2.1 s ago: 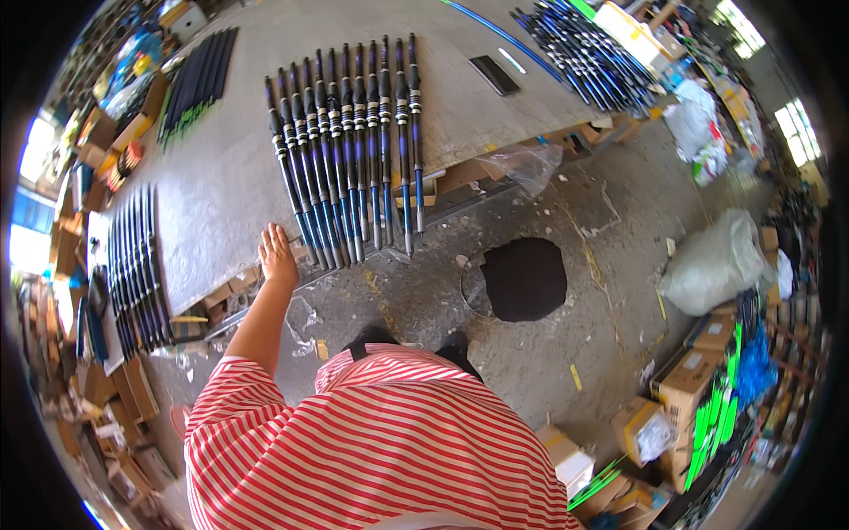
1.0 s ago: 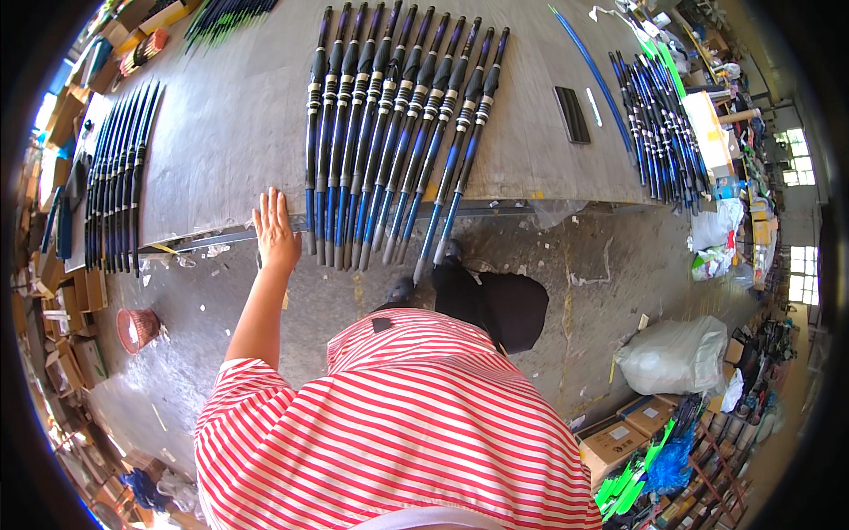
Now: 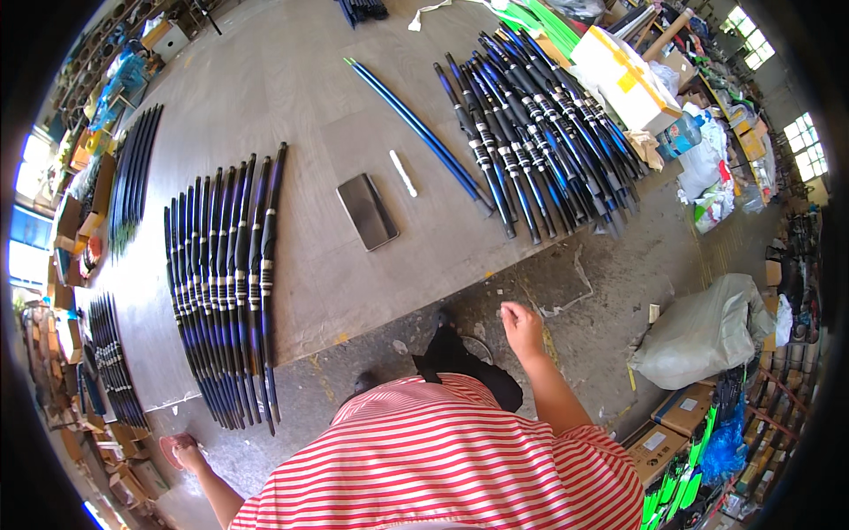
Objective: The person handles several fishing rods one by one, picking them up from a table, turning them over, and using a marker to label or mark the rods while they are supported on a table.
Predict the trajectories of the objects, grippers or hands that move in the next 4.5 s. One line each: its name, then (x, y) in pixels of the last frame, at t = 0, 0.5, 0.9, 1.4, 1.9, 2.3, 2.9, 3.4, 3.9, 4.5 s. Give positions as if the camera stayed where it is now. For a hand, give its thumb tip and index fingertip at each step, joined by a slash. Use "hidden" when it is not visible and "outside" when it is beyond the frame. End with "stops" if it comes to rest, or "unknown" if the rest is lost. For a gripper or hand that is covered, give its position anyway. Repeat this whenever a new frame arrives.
black and purple rod handle section with silver rings: (475, 144) (478, 142) (457, 125) (268, 128) (147, 231) (117, 308) (110, 307) (38, 295) (77, 378) (72, 374)
thin blue rod section with green tip: (419, 132) (419, 132) (419, 132) (419, 132) (419, 132) (417, 125) (400, 116) (320, 256) (321, 286) (320, 289)
left hand: (182, 437)/(182, 436) (233, 379)/(224, 362) (306, 320)/(309, 309) (366, 322)/(366, 287) (338, 280)/(317, 261) (303, 312)/(279, 298) (295, 329)/(269, 309) (126, 309)/(116, 306) (111, 342)/(115, 340) (106, 342)/(109, 340)
right hand: (505, 308)/(505, 305) (504, 231)/(515, 218) (470, 238)/(461, 231) (359, 313)/(339, 291) (394, 278)/(385, 271) (466, 201)/(470, 192) (454, 198)/(450, 213) (502, 251)/(515, 267) (510, 260)/(518, 270) (509, 262)/(519, 274)

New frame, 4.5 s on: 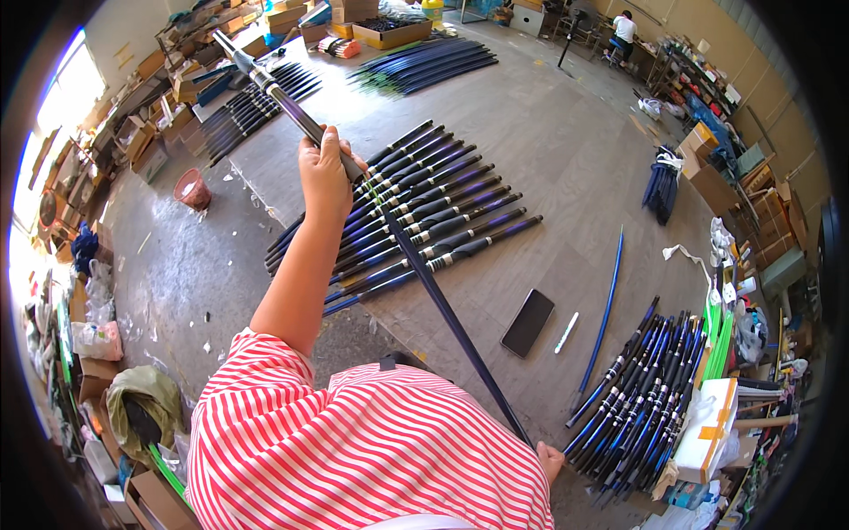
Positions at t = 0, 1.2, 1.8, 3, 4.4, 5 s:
black and purple rod handle section with silver rings: (259, 77) (290, 57) (283, 60) (540, 283) (498, 342) (529, 373)
thin blue rod section with green tip: (447, 314) (452, 324) (452, 327) (508, 35) (396, 226) (404, 270)
left hand: (331, 129)/(329, 129) (363, 152)/(356, 143) (365, 157)/(362, 147) (541, 377)/(551, 348) (378, 194)/(391, 216) (410, 294)/(427, 310)
right hand: (540, 443)/(534, 454) (544, 440)/(539, 453) (532, 443)/(527, 457) (552, 399)/(525, 399) (606, 446)/(597, 433) (661, 461)/(675, 433)

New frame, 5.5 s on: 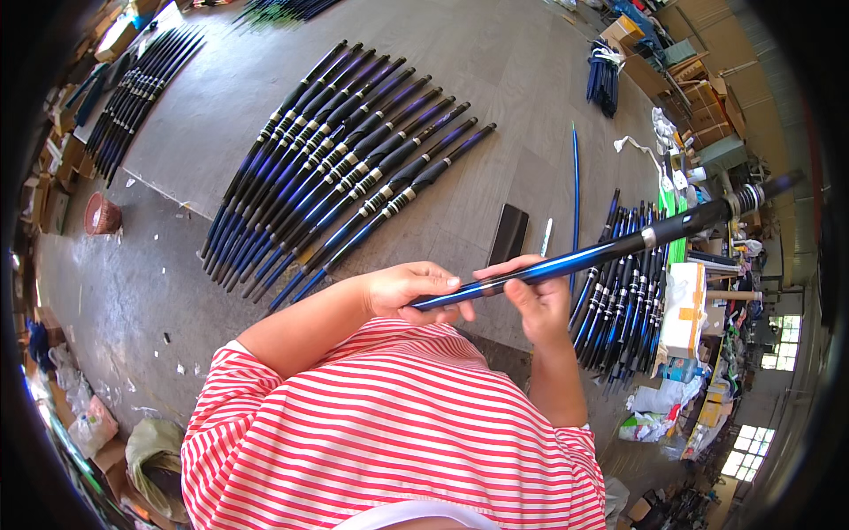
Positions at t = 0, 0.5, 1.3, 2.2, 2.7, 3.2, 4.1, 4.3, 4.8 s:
black and purple rod handle section with silver rings: (663, 231) (651, 203) (556, 159) (559, 142) (508, 158) (515, 166) (512, 173) stops
thin blue rod section with green tip: (427, 302) (473, 294) (397, 294) (448, 291) (377, 288) (372, 290) (368, 306) stops
left hand: (459, 284)/(472, 311) (448, 300)/(436, 325) (406, 301)/(403, 271) (432, 326)/(415, 345) (381, 298)/(366, 301) (370, 302)/(356, 301) (382, 383)/(379, 382) (376, 382)/(371, 379) (396, 386)/(389, 376)
right hand: (504, 283)/(499, 267) (520, 281)/(539, 252) (531, 189)/(523, 190) (532, 178)/(527, 200) (504, 280)/(503, 283) (504, 298)/(507, 298) (521, 299)/(524, 299) stops

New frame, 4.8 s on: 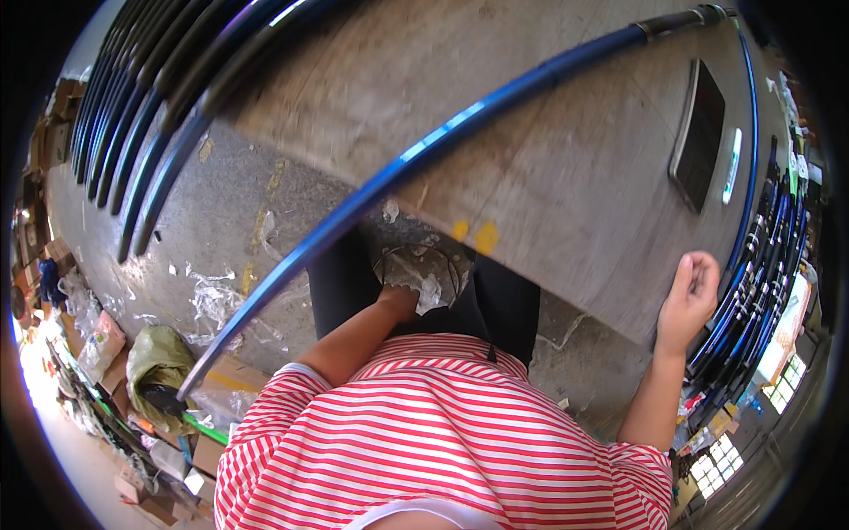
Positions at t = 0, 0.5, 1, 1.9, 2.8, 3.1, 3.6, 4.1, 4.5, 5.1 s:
thin blue rod section with green tip: (365, 196) (365, 196) (365, 196) (365, 196) (365, 196) (365, 196) (365, 196) (365, 196) (365, 196) (316, 185)
white marker pen: (732, 166) (732, 166) (732, 166) hidden (735, 159) (757, 142) (664, 189) (764, 222) (718, 138) (621, 100)
small white marker cap: hidden hidden hidden hidden hidden hidden (647, 182) (623, 182) (541, 167) (532, 152)
stool with black seat: (430, 307) (432, 285) hidden hidden hidden hidden hidden hidden hidden hidden
left hand: (418, 319)/(411, 301) (429, 278)/(425, 270) (412, 283)/(410, 271) (441, 334)/(429, 324) (455, 287)/(461, 272) (479, 301)/(483, 290) (630, 191)/(631, 170) (618, 189)/(576, 199) (527, 179)/(517, 170) (516, 168)/(510, 154)
right hand: (687, 254)/(687, 254) (690, 214)/(691, 214) (681, 224)/(686, 223) (671, 231)/(678, 233) (735, 168)/(739, 181) (743, 167)/(740, 164) (699, 200)/(690, 211) (773, 231)/(765, 220) (696, 144)/(700, 99) (625, 101)/(615, 85)

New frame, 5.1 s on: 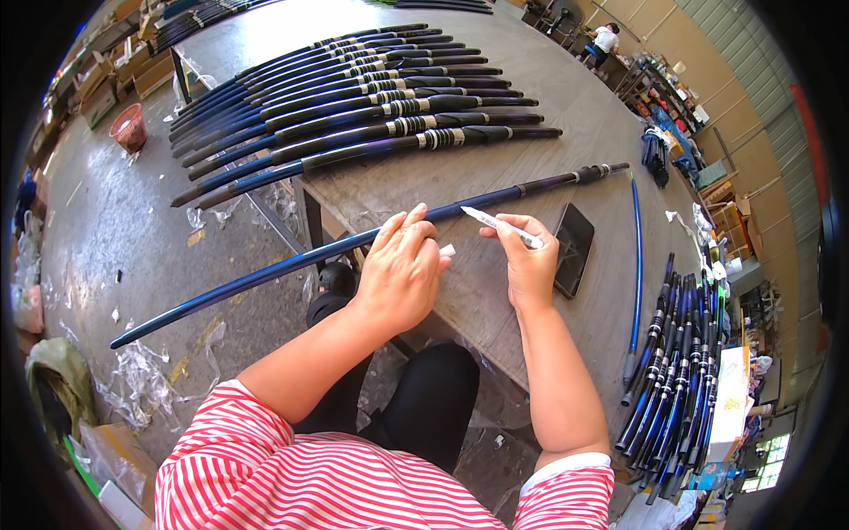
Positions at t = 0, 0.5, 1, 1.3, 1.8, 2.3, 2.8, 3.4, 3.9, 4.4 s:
thin blue rod section with green tip: (316, 256) (317, 253) (312, 251) (313, 227) stops
white marker pen: (503, 227) (501, 227) (521, 224) (575, 235) (548, 279) (533, 286) (525, 283) (510, 295) (596, 246) (607, 261)
small white marker cap: (447, 250) (447, 250) (446, 250) (475, 255) (488, 264) (491, 270) (492, 274) (494, 289) (589, 231) hidden
left hand: (438, 261)/(435, 250) (442, 259)/(432, 250) (442, 260)/(432, 251) (465, 261)/(464, 251) (482, 272)/(485, 260) (483, 277)/(487, 265) (485, 282)/(489, 270) (488, 293)/(491, 281) (505, 274)/(499, 246) (456, 313)/(468, 289)
right hand: (502, 224)/(499, 218) (498, 224)/(495, 219) (528, 221)/(522, 217) (584, 246)/(583, 235) (548, 292)/(551, 280) (541, 293)/(543, 288) (535, 298)/(541, 288) (517, 302)/(518, 298) (602, 268)/(604, 259) (608, 273)/(618, 266)

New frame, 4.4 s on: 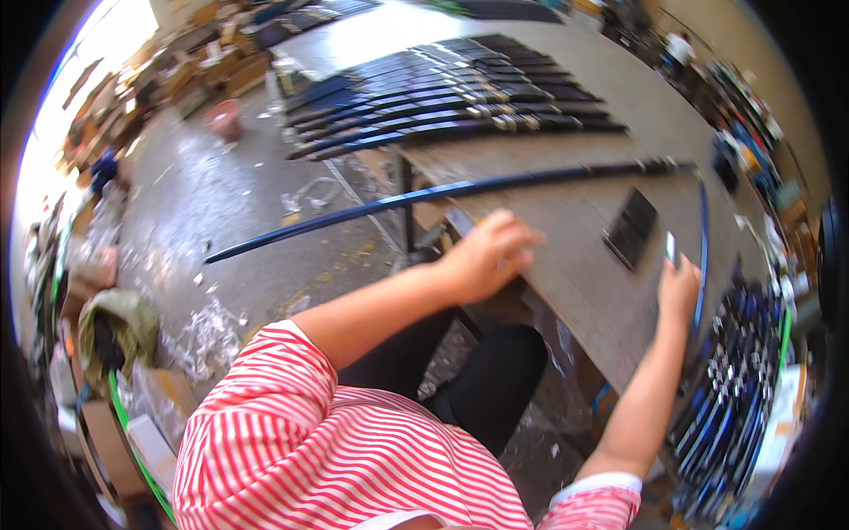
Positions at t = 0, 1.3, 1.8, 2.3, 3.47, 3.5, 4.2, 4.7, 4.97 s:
black and purple rod handle section with silver rings: (643, 166) (692, 161) (808, 226) hidden (433, 296) (417, 289) (278, 269) (260, 251) (239, 218)
thin blue rod section with green tip: (398, 201) (451, 261) (523, 314) (559, 382) (662, 301) (650, 306) (515, 345) (477, 352) (456, 342)
left hand: (523, 263)/(535, 242) (270, 331)/(273, 316) (339, 363)/(321, 361) (346, 376)/(331, 393) (273, 261)/(265, 281) (253, 240)/(253, 260) (447, 323)/(465, 321) (427, 318)/(441, 321) (372, 280)/(390, 289)
right hand: (672, 262)/(682, 256) (647, 181)/(634, 176) (774, 254)/(753, 252) unknown

